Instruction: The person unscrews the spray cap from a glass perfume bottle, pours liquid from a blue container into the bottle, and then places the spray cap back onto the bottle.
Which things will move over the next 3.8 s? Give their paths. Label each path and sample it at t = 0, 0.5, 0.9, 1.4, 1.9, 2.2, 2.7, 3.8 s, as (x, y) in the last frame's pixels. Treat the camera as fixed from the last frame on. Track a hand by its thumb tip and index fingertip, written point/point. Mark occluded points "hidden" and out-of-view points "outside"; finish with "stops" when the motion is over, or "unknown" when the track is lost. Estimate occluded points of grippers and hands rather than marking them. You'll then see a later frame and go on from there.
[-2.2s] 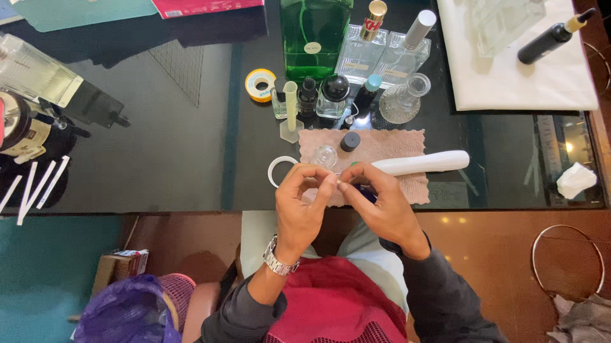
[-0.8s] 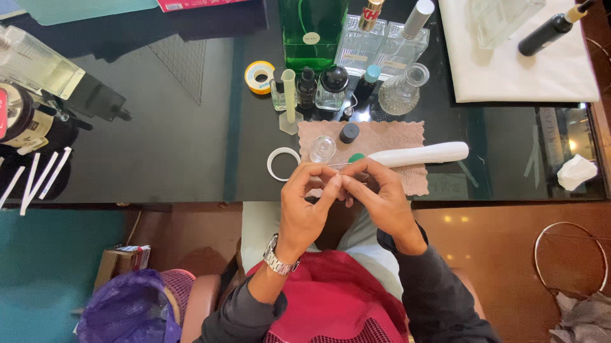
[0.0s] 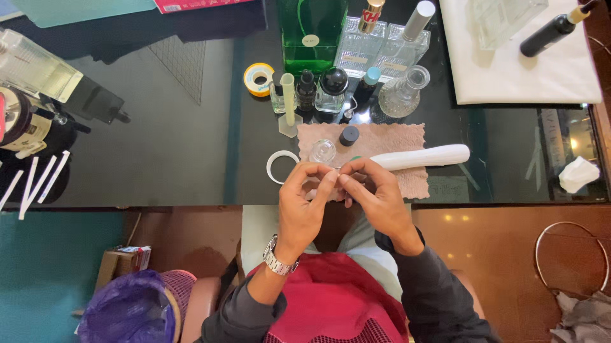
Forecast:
small clear glass perfume bottle: (323, 152) (323, 152) (323, 152) (323, 152) (323, 152) (323, 152) (323, 152) (323, 186)
left hand: (333, 174)/(332, 174) (338, 176)/(335, 176) (330, 174)/(329, 174) (337, 177)/(322, 172) (332, 172)/(311, 170) (333, 173)/(311, 173) (333, 172)/(311, 172) (347, 198)/(328, 165)
right hand: (343, 178)/(339, 175) (345, 177)/(340, 177) (340, 179)/(334, 181) (344, 179)/(339, 181) (344, 195)/(340, 173) (341, 186)/(335, 174) (343, 178)/(337, 178) (349, 167)/(350, 166)

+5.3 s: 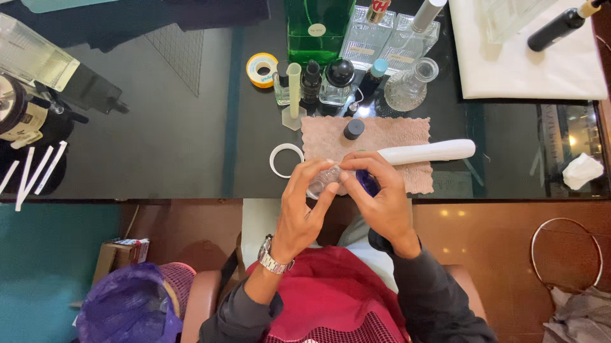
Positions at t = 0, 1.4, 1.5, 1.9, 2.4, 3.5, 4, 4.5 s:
left hand: (335, 183)/(333, 163) (348, 177)/(332, 153) stops
right hand: (343, 173)/(341, 166) (343, 162)/(344, 155) (344, 163)/(343, 154) (348, 164)/(340, 151) (341, 165)/(343, 155) (351, 163)/(343, 156) (343, 165)/(344, 159) (352, 159)/(345, 156)

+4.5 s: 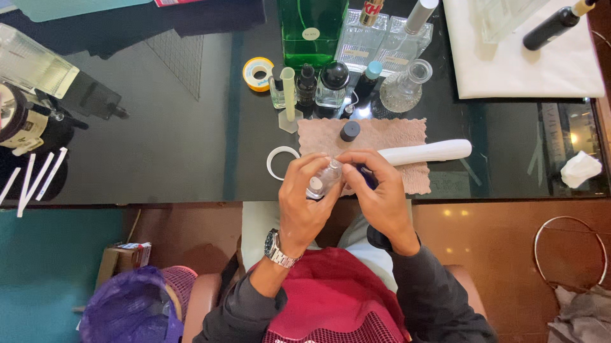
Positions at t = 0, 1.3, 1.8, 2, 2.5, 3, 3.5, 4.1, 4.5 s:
right hand: (347, 162)/(340, 159) (337, 168)/(337, 159) (333, 171)/(333, 161) (334, 171)/(333, 163) (337, 164)/(334, 158) (341, 165)/(337, 158) (340, 167)/(339, 159) (343, 159)/(333, 153) (342, 160)/(336, 152)

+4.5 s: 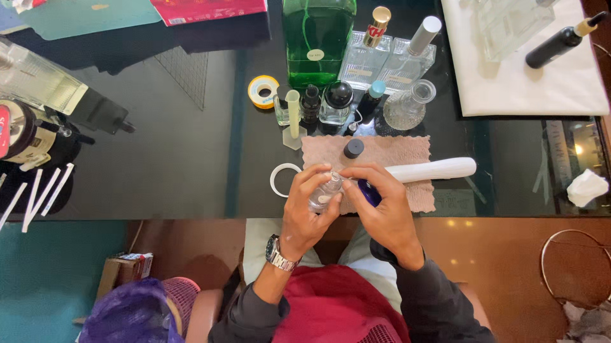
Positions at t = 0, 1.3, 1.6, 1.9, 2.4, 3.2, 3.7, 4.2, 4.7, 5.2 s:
left hand: (339, 192)/(329, 175) (346, 192)/(325, 168) (339, 195)/(328, 168) (346, 196)/(329, 173) (343, 192)/(330, 168) (343, 197)/(327, 170) (344, 195)/(324, 176) (343, 190)/(321, 187) (338, 200)/(320, 176) (344, 197)/(325, 176)

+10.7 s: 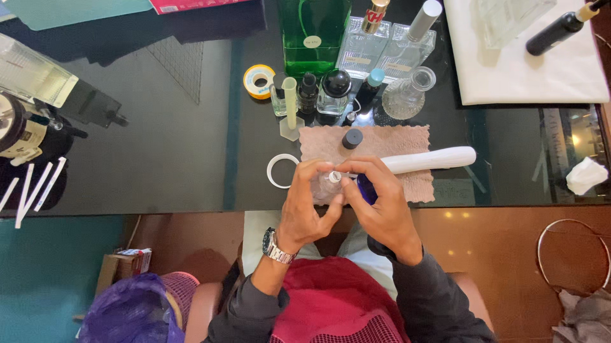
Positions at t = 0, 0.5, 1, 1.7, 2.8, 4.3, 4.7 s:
right hand: (346, 177)/(339, 167) (340, 178)/(336, 170) (338, 177)/(336, 169) (343, 178)/(340, 166) (343, 178)/(336, 167) (340, 179)/(345, 177) (343, 182)/(345, 183)

